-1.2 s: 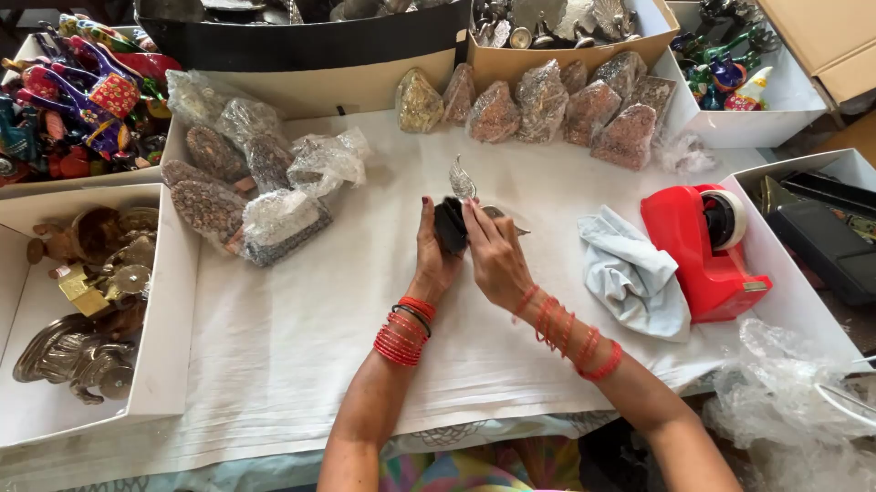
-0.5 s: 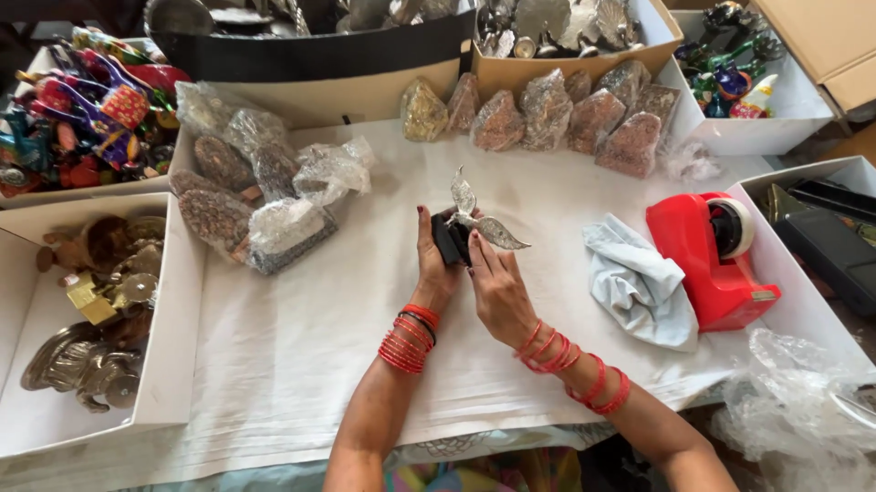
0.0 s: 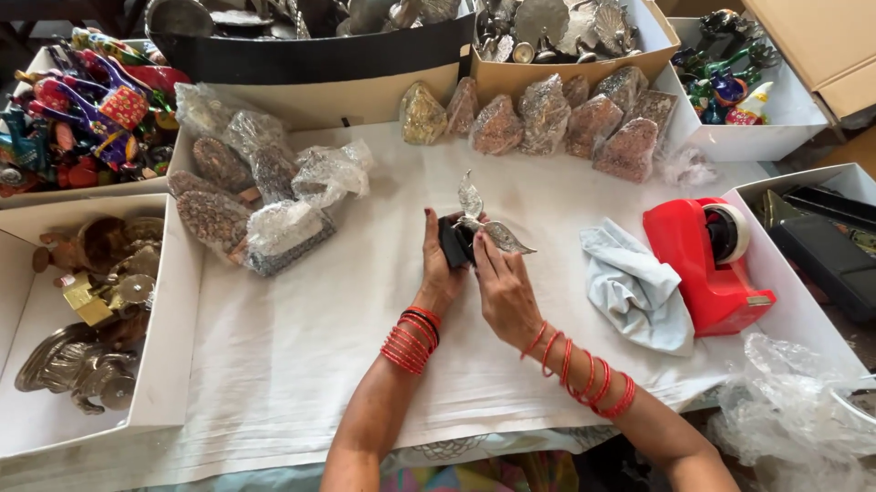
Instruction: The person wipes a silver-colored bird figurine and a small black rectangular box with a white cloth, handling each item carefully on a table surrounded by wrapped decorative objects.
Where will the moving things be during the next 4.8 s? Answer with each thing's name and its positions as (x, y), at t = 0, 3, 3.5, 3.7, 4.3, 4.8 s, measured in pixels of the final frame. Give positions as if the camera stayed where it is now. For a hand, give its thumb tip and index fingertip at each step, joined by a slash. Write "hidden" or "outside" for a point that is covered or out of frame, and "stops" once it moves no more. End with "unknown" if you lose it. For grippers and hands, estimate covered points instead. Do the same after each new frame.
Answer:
silver bird figurine on black base: (469, 225) (475, 248) stops
small black brush: (467, 243) (497, 227) (497, 229) (497, 227) (499, 225) (501, 251)
right hand: (481, 273)/(481, 235) (517, 238)/(506, 212) (519, 241)/(506, 214) (518, 242)/(507, 212) (519, 250)/(509, 217) (525, 271)/(510, 239)

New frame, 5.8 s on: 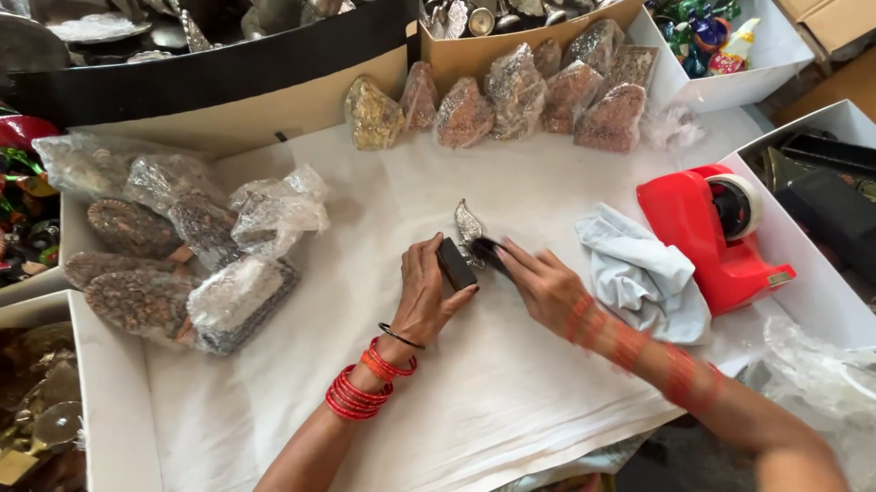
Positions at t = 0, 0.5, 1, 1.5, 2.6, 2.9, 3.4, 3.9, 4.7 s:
silver bird figurine on black base: (465, 256) (473, 262) (474, 262) (474, 269) stops
small black brush: (491, 256) (483, 235) (477, 230) (480, 238) (455, 234) (454, 230) (452, 218) (440, 214) (517, 271)
left hand: (473, 293)/(437, 231) (479, 298)/(448, 239) (480, 298)/(450, 240) (481, 304)/(451, 247) (483, 306)/(450, 255) stops
right hand: (522, 284)/(502, 255) (522, 260)/(498, 231) (515, 256)/(489, 225) (517, 263)/(491, 231) (496, 257)/(462, 227) (496, 254)/(461, 221) (494, 243)/(463, 209) (482, 241)/(450, 210) (549, 290)/(525, 262)

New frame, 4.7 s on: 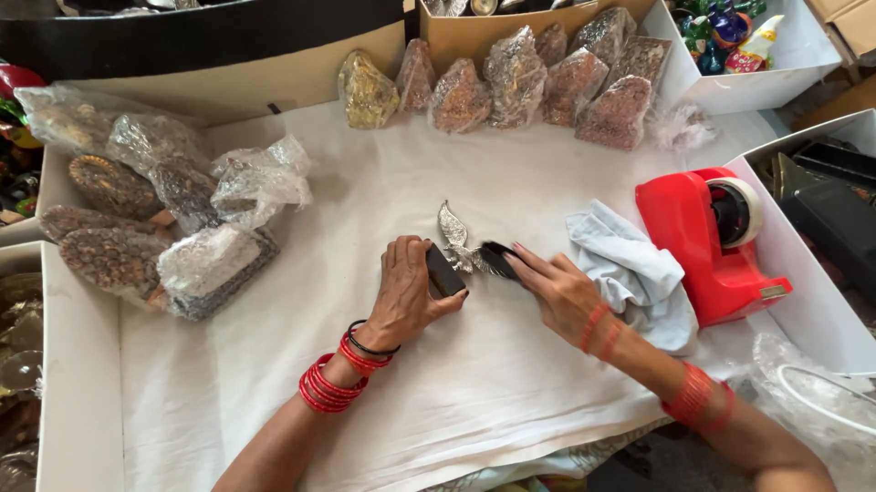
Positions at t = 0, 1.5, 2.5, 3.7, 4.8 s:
small black brush: (500, 261) (496, 277) (476, 261) (469, 241) (459, 234)
right hand: (531, 283)/(508, 253) (531, 302)/(504, 272) (510, 288)/(485, 256) (508, 270)/(471, 238) (502, 260)/(472, 225)

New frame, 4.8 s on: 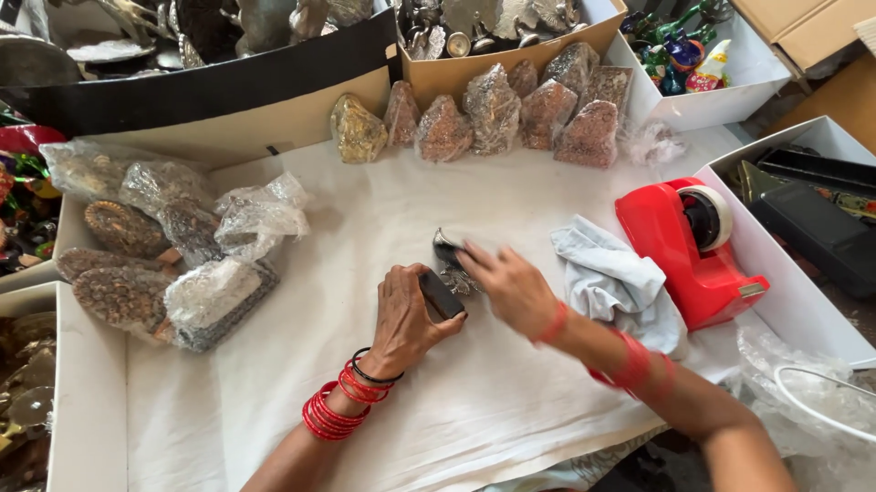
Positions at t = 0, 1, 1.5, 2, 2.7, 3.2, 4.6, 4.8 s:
small black brush: (452, 256) (435, 248) (445, 253) (456, 267) (446, 259) (470, 291) (476, 265) (440, 225)
left hand: (458, 315)/(428, 269) (454, 311)/(420, 262) (456, 313)/(417, 256) (457, 311)/(419, 256) (453, 304)/(415, 255) stops
right hand: (494, 279)/(463, 247) (481, 272)/(447, 243) (486, 275)/(458, 247) (492, 293)/(469, 262) (478, 286)/(459, 256) (510, 313)/(480, 289) (513, 282)/(484, 255) (481, 244)/(452, 215)

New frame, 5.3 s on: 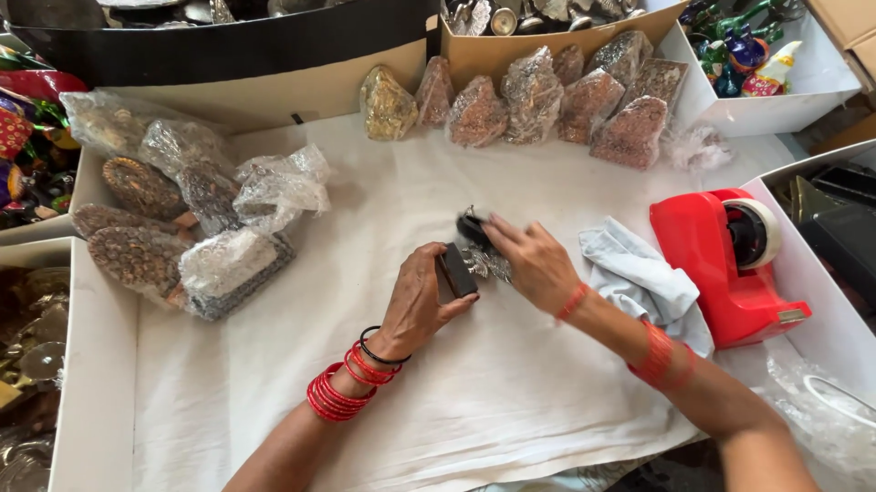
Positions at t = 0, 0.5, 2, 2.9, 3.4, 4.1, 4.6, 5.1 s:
silver bird figurine on black base: (469, 264) (467, 260) (435, 247) (441, 255) (445, 259) (455, 261) (451, 266) (448, 267)
small black brush: (475, 232) (508, 178) (444, 224) (457, 254) (459, 249) (484, 297) (464, 263) (443, 242)
left hand: (474, 298)/(444, 248) (469, 292)/(439, 245) (447, 275)/(413, 228) (450, 284)/(407, 230) (454, 295)/(417, 234) (459, 294)/(429, 243) stops
right hand: (516, 255)/(487, 222) (522, 198)/(513, 173) (466, 237)/(451, 210) (484, 267)/(462, 241) (482, 264)/(462, 237) (508, 315)/(487, 287) (493, 283)/(471, 254) (481, 263)/(451, 233)

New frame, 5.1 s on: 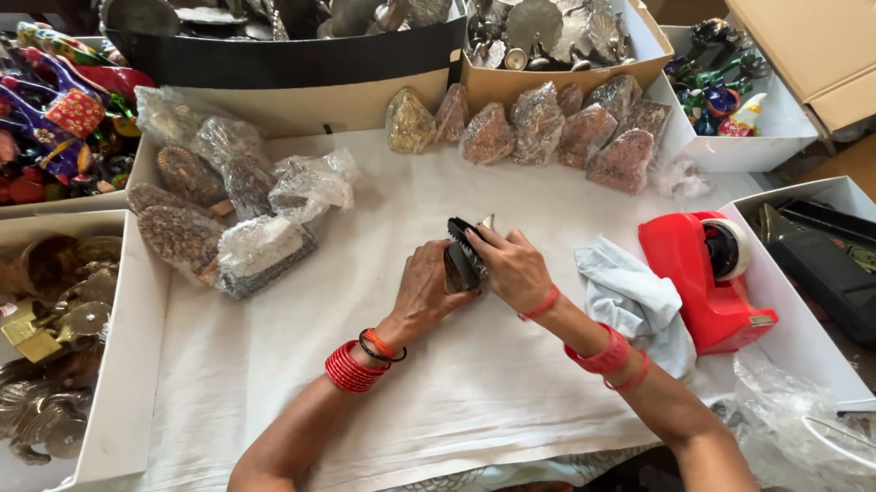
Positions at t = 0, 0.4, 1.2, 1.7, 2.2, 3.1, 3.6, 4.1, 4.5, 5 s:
small black brush: (465, 242) (484, 259) (459, 238) (476, 252) (486, 267) (462, 243) (469, 250) (494, 270) (491, 263) (471, 246)
right hand: (499, 264)/(473, 233) (509, 285)/(492, 256) (488, 259)/(465, 226) (507, 277)/(482, 247) (514, 293)/(488, 263) (494, 268)/(471, 236) (502, 275)/(476, 241) (525, 300)/(502, 266) (517, 292)/(498, 259) (496, 267)/(479, 237)

